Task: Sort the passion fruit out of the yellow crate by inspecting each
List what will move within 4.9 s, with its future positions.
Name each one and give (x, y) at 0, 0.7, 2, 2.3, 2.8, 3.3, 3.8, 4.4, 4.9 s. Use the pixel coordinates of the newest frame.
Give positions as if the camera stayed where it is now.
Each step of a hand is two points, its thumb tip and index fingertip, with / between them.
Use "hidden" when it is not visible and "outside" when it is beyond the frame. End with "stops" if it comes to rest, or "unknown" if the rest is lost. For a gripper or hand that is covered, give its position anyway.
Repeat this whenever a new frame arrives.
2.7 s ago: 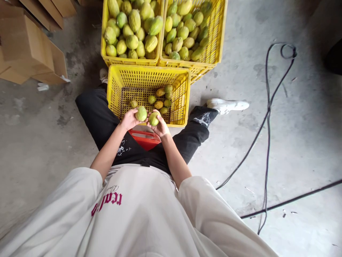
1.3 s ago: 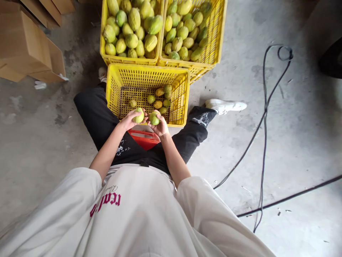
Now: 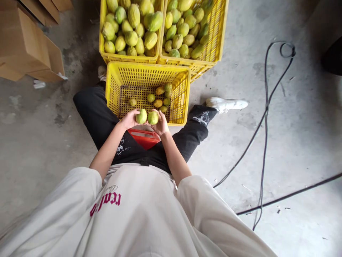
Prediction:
light green round fruit: (141, 116) (140, 116) (139, 116) (140, 116) (138, 116) (138, 114) (140, 114) (140, 119) (134, 118)
green round fruit: (153, 118) (153, 116) (152, 116) (152, 114) (152, 115) (154, 114) (154, 115) (152, 119) (131, 21)
left hand: (140, 113)/(141, 111) (139, 111)/(143, 111) (143, 112)/(140, 111) (138, 111)/(143, 110) (140, 110)/(139, 111) (141, 107)/(139, 110) (140, 110)/(141, 108) (142, 114)/(144, 114) (133, 114)/(133, 114)
right hand: (157, 110)/(153, 110) (153, 111)/(152, 110) (155, 111)/(154, 109) (156, 112)/(155, 108) (154, 110)/(154, 111) (158, 113)/(156, 109) (155, 112)/(156, 110) (154, 111)/(153, 114) (146, 50)/(142, 47)

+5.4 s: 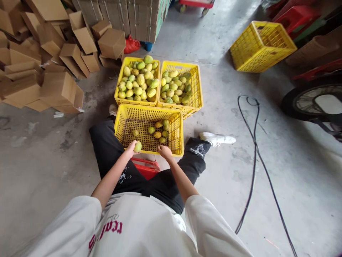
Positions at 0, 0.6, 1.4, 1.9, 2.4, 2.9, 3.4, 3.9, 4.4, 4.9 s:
light green round fruit: (137, 146) (185, 81) hidden hidden hidden hidden hidden hidden hidden hidden
yellow oval ridged fruit: (159, 124) (159, 124) (159, 124) (159, 124) (161, 126) (156, 125) (146, 139) (139, 150) (139, 146) (141, 147)
yellow bumpy fruit: (158, 134) (158, 134) (158, 134) (160, 136) (162, 138) (154, 133) (155, 146) (156, 154) (156, 153) (154, 151)
left hand: (137, 142)/(137, 143) (154, 100)/(162, 95) (148, 149)/(144, 152) (146, 153)/(145, 156) (146, 154)/(145, 156) (147, 148)/(146, 144) (150, 144)/(149, 139) (137, 140)/(142, 144) (137, 139)/(143, 139) (136, 140)/(143, 139)
right hand: (158, 147)/(157, 150) (156, 148)/(157, 151) (166, 137)/(167, 135) (155, 140)/(156, 136) (153, 133)/(157, 132) (152, 132)/(151, 133) (160, 145)/(149, 145) (155, 149)/(155, 147) (158, 149)/(155, 147) (158, 148)/(156, 144)

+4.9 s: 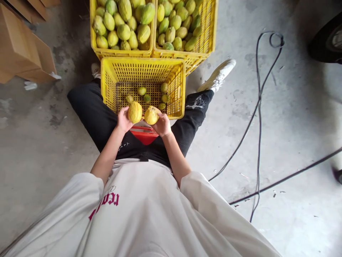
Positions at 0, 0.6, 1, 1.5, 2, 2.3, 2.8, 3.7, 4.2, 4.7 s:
right hand: (156, 112)/(153, 108) (152, 109)/(151, 109) (157, 106)/(152, 107) (156, 106)/(151, 109) (155, 107)/(152, 109) (155, 108)/(150, 109) (158, 107)/(153, 108) (157, 107)/(154, 107) (159, 106)/(152, 106) (159, 104)/(152, 106)

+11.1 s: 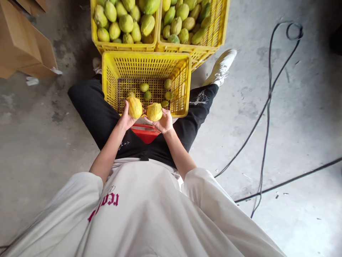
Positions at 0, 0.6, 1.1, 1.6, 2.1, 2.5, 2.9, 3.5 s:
left hand: (127, 99)/(138, 100) (133, 100)/(139, 105) (127, 98)/(138, 100) (132, 101)/(138, 103) (127, 98)/(137, 101) (132, 102)/(140, 102) stops

